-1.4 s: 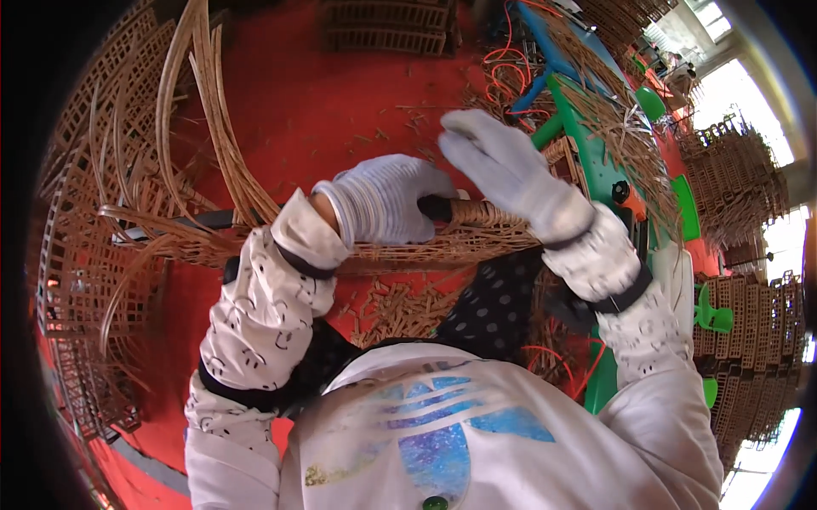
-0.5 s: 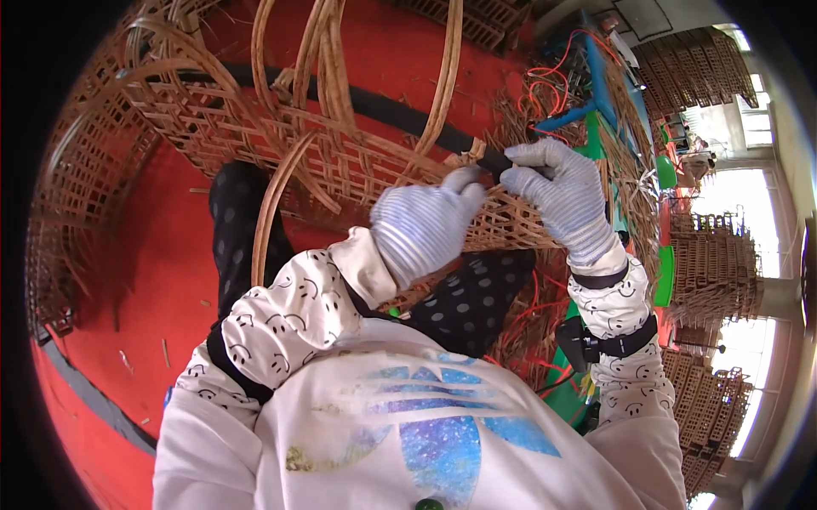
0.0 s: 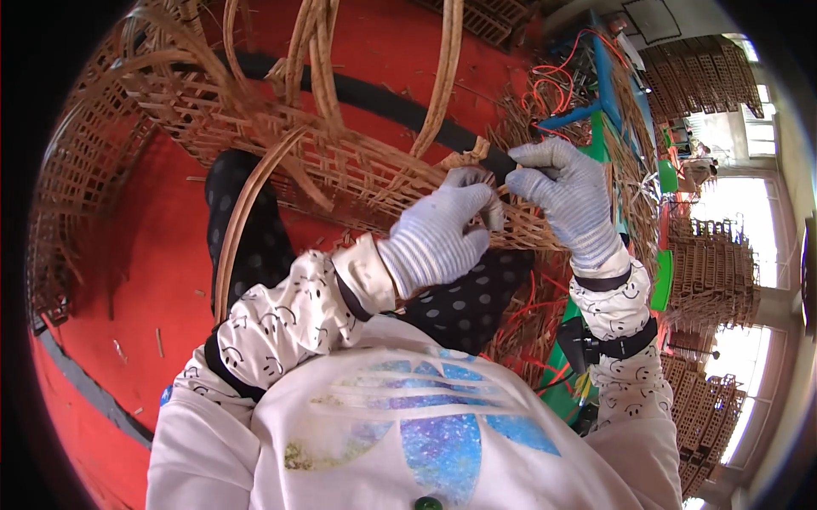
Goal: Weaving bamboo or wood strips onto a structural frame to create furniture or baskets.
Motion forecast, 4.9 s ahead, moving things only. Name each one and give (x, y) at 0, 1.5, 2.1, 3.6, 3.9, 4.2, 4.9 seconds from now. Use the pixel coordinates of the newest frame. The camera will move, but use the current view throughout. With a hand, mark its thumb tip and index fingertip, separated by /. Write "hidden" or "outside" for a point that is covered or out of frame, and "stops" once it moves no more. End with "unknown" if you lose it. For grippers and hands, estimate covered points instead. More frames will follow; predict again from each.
woven wicker basket with black frame: (364, 166) (429, 182) (378, 160) (423, 189) (418, 191) (423, 188) (416, 184)
left hand: (478, 223)/(489, 213) (518, 125)/(513, 109) (451, 215)/(465, 172) (520, 168)/(489, 131) (509, 158)/(470, 142) (525, 150)/(494, 125) (528, 156)/(486, 140)
right hand: (511, 176)/(513, 158) (480, 186)/(535, 157) (487, 182)/(510, 157) (483, 194)/(519, 166) (487, 202)/(514, 185) (491, 191)/(505, 178) (533, 172)/(534, 154)

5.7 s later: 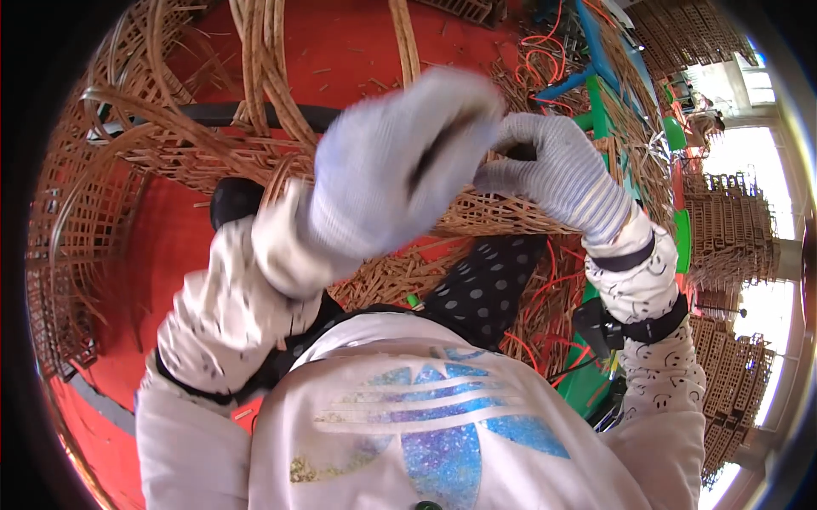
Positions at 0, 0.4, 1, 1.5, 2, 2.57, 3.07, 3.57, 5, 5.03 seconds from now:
woven wicker basket with black frame: (306, 166) (338, 185) (342, 189) (339, 176) (416, 196) (396, 197) (415, 194) (485, 197) (389, 206) (389, 206)
orange pneumatic nail gun: (643, 237) (643, 237) (643, 237) (643, 237) (643, 237) (643, 237) (643, 237) (622, 237) (596, 259) (589, 258)
left hand: (470, 124)/(475, 95) (420, 216)/(418, 170) (449, 221)/(429, 188) (472, 186)/(467, 206) (453, 189)/(474, 133) (468, 154)/(446, 149) (464, 166)/(435, 161) (452, 174)/(429, 167) (485, 171)/(447, 162) (486, 171)/(448, 162)
right hand: (477, 180)/(482, 155) (474, 179)/(470, 159) (472, 180)/(468, 161) (467, 183)/(468, 149) (448, 179)/(473, 155) (436, 194)/(483, 169) (581, 185)/(606, 165) (629, 242)/(645, 246) (610, 332)/(608, 272) (610, 332)/(607, 272)

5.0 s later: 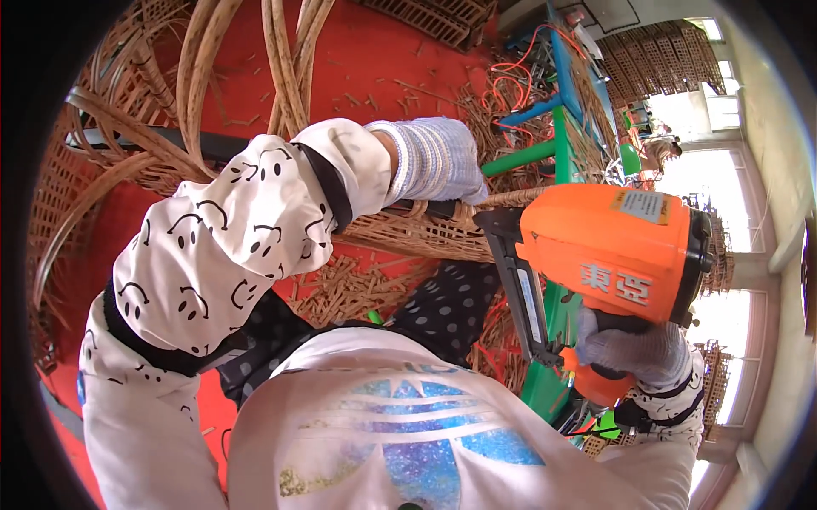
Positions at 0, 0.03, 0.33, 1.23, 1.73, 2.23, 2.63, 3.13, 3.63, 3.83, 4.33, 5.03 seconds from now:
woven wicker basket with black frame: (389, 224) (389, 224) (388, 224) (386, 223) (458, 223) (436, 211) (429, 218) (427, 215) (394, 215) (385, 217) (373, 201) (376, 182)
orange pneumatic nail gun: (600, 274) (600, 274) (595, 268) (588, 230) (647, 277) (591, 266) (592, 255) stops
yellow-handled cutting pliers: hidden hidden hidden hidden hidden hidden (567, 357) (597, 352) (513, 218) (498, 207) (498, 202) (597, 211)
left hand: (480, 200)/(445, 189) (481, 200)/(446, 189) (467, 199)/(457, 191) (482, 179)/(454, 183) (449, 222)/(457, 182) (404, 207)/(447, 185) (410, 188)/(429, 169) (423, 192)/(458, 178) (414, 170)/(458, 174) (410, 173)/(462, 176) (414, 139)/(469, 121) (403, 154)/(398, 110)
right hand: (581, 337)/(577, 289) (581, 337)/(576, 289) (583, 324)/(578, 283) (591, 307)/(584, 278) (622, 274)/(622, 273) (587, 260)/(586, 261) (553, 365)/(573, 355) (582, 349)/(588, 344) (529, 242)/(533, 187) (517, 233)/(515, 176) (504, 224)/(512, 173) (571, 217)/(609, 193)

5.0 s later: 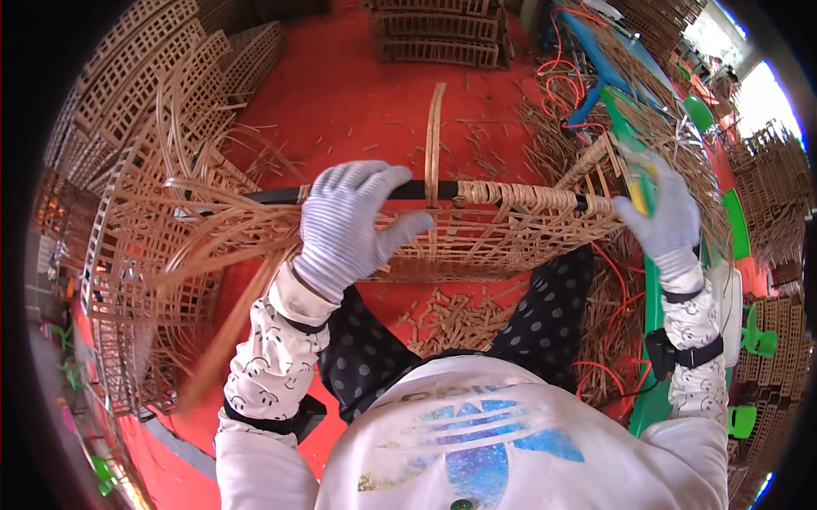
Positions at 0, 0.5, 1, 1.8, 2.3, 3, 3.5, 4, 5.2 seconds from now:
woven wicker basket with black frame: (408, 232) (441, 232) (430, 241) (442, 221) (450, 156) (450, 175) (451, 163) (471, 140) (402, 241)
yellow-handled cutting pliers: (642, 185) (673, 272) (683, 321) stops
left hand: (418, 204)/(400, 171) (472, 188)/(464, 177) (468, 186)/(447, 166) (506, 177)/(460, 145) (481, 61)/(434, 53) (472, 122)/(442, 118) (463, 117)/(435, 119) (472, 90)/(442, 95) (478, 227)/(440, 200)
right hand: (628, 201)/(656, 158) (677, 246)/(691, 228) (477, 105)/(452, 103) (500, 57)/(488, 73) (447, 253)/(445, 259) (449, 284)/(434, 283) (444, 294)/(440, 296) (422, 289)/(424, 291) (512, 186)/(520, 149)

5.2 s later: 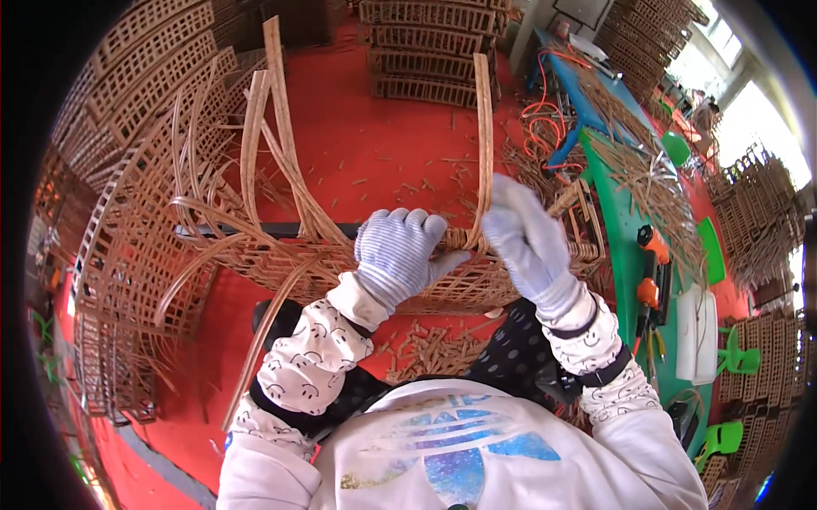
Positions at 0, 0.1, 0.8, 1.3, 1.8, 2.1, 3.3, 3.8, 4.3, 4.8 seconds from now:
woven wicker basket with black frame: (396, 265) (403, 271) (363, 273) (362, 275) (397, 268) (400, 279) (375, 280) (375, 285) (390, 305) (397, 313)
left hand: (462, 254)/(430, 230) (457, 266)/(429, 241) (467, 276)/(434, 244) (463, 278)/(436, 250) (436, 271)/(443, 239) (435, 255)/(449, 243) (450, 300)/(458, 267) (448, 293)/(441, 273) (429, 356)/(443, 355) (432, 333)/(452, 356)
right hand: (491, 216)/(499, 187) (462, 218)/(457, 212) (488, 191)/(492, 249) (433, 145)/(447, 178) (418, 226)/(426, 217) (454, 234)/(460, 213) (466, 253)/(465, 234) (464, 281)/(460, 260) (444, 349)/(461, 334) (461, 357)/(465, 335)

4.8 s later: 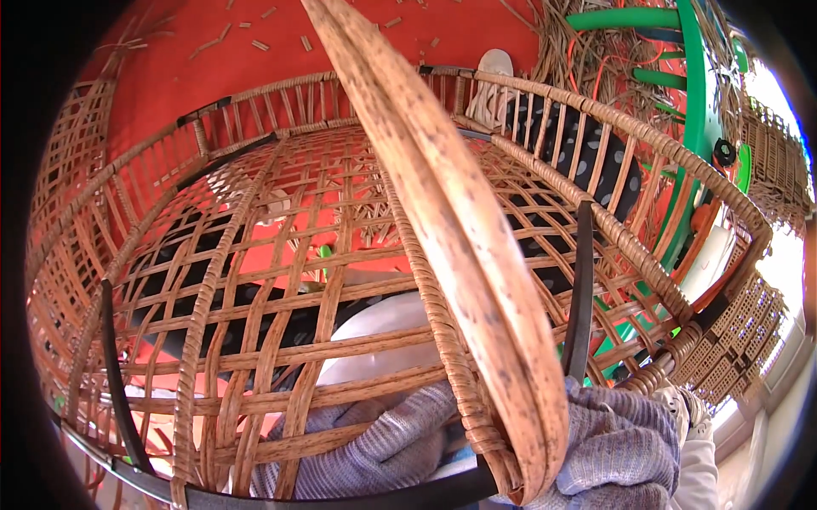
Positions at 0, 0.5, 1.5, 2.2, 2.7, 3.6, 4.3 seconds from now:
woven wicker basket with black frame: (351, 280) (303, 365) (317, 299) (313, 393) (402, 439) (209, 332) (227, 459)
left hand: (448, 349)/(472, 341) (464, 455)/(474, 388) (486, 363)/(490, 342) (474, 460)/(461, 415) (550, 377)/(558, 355) (531, 361)/(541, 262) outside
right hand: (528, 493)/(552, 493) (509, 454)/(524, 414) (569, 419)/(607, 330) (534, 387)/(592, 409) (526, 415)/(604, 435) (576, 365)/(587, 286) (480, 404)/(568, 382)

